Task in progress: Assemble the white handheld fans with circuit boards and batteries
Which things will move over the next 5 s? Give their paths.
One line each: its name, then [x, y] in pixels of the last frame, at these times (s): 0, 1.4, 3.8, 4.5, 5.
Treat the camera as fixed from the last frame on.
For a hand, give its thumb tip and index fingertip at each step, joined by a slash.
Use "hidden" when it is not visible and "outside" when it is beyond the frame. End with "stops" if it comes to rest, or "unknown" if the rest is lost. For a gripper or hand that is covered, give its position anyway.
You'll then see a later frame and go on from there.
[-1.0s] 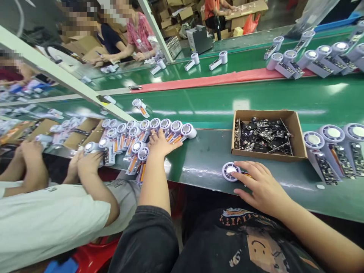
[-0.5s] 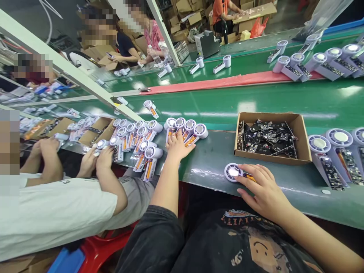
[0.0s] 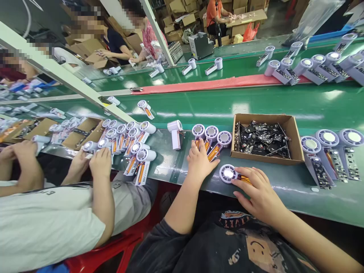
white handheld fan with orange battery: [233, 175] [233, 175] [233, 175] [240, 187] [244, 187]
white handheld fan with open handle: [142, 163] [157, 153] [184, 151] stops
left hand: [217, 161]/[199, 140] [161, 162]/[152, 151] [176, 163]/[172, 143] [237, 190]/[241, 192] [225, 192]/[233, 181]
right hand: [238, 189]/[232, 183] [236, 190]/[230, 182] [243, 191]/[238, 178] [263, 177]/[256, 171] [275, 135]/[263, 133]

